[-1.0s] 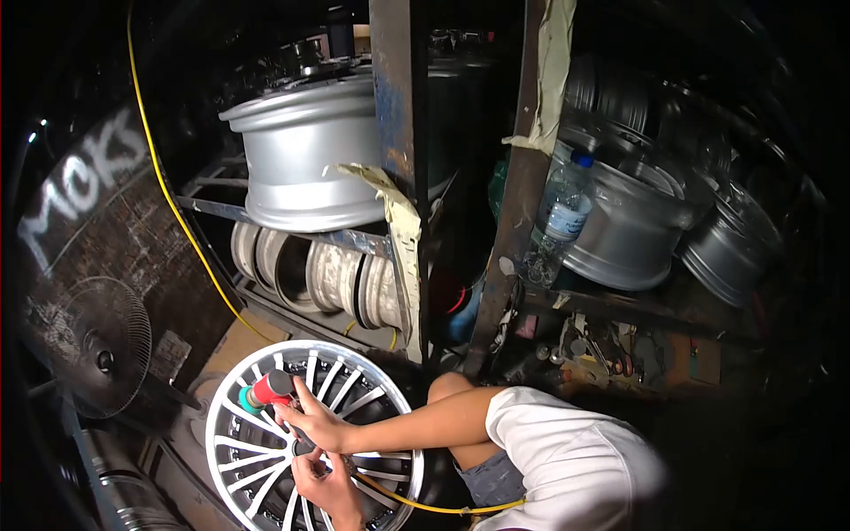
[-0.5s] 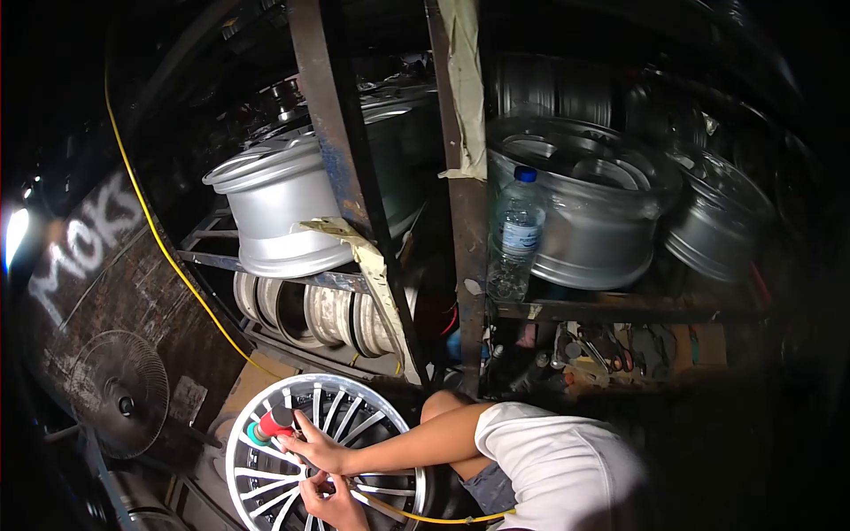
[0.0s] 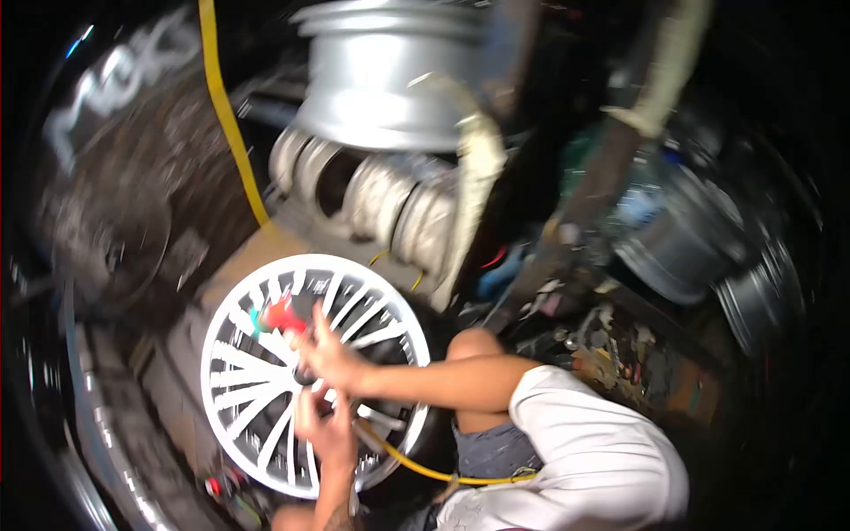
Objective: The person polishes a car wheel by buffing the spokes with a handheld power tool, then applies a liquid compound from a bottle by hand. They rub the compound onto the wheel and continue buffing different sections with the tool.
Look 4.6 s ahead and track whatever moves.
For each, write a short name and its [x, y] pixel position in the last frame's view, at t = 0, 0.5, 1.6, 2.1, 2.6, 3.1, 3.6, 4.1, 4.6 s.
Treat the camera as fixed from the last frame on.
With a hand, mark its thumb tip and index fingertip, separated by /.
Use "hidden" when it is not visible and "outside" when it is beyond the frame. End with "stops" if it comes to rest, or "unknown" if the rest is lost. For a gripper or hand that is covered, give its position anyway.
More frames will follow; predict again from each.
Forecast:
red pneumatic polisher with green pad: [284, 319] [281, 329] [294, 398] [296, 398] [288, 388] [294, 395] [290, 392] [296, 391] [304, 393]
left hand: [338, 391]/[328, 394] [343, 388]/[329, 389] [302, 388]/[332, 373] [310, 388]/[324, 374] [317, 381]/[317, 370] [317, 381]/[346, 379] [332, 390]/[346, 386] [312, 384]/[346, 383] [322, 384]/[344, 380]
right hand: [286, 336]/[314, 301] [281, 345]/[283, 323] [318, 409]/[296, 384] [325, 403]/[312, 400] [312, 394]/[308, 397] [309, 396]/[306, 397] [300, 401]/[286, 384] [309, 412]/[302, 385] [306, 412]/[294, 381]

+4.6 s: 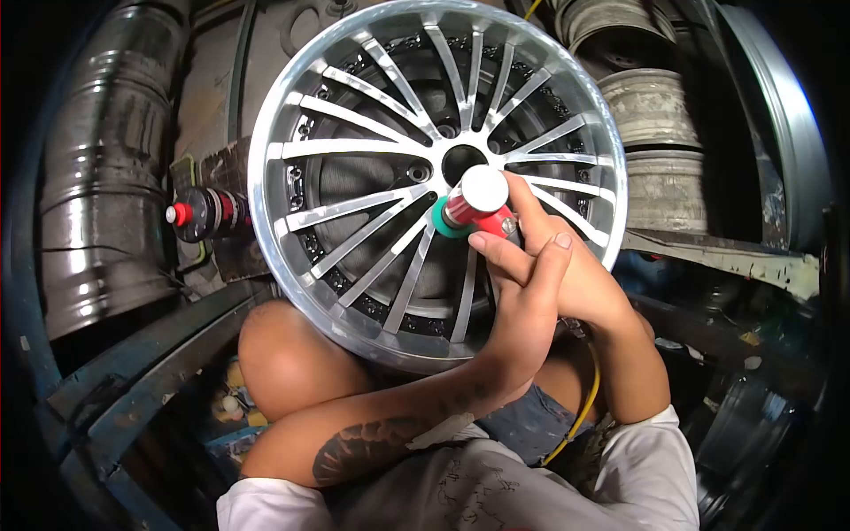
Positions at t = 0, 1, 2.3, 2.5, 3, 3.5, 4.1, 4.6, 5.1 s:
left hand: [552, 239]/[526, 235] [546, 242]/[519, 239] [533, 228]/[531, 221] [547, 235]/[542, 238] [538, 231]/[541, 229] [536, 239]/[504, 232] [542, 244]/[507, 234] [537, 236]/[514, 231] [537, 239]/[496, 235]
right hand: [477, 246]/[489, 180] [470, 260]/[475, 191] [482, 254]/[486, 192] [483, 260]/[482, 192] [482, 263]/[481, 186] [470, 251]/[480, 184] [470, 257]/[475, 193] [475, 245]/[487, 176] [469, 252]/[476, 185]

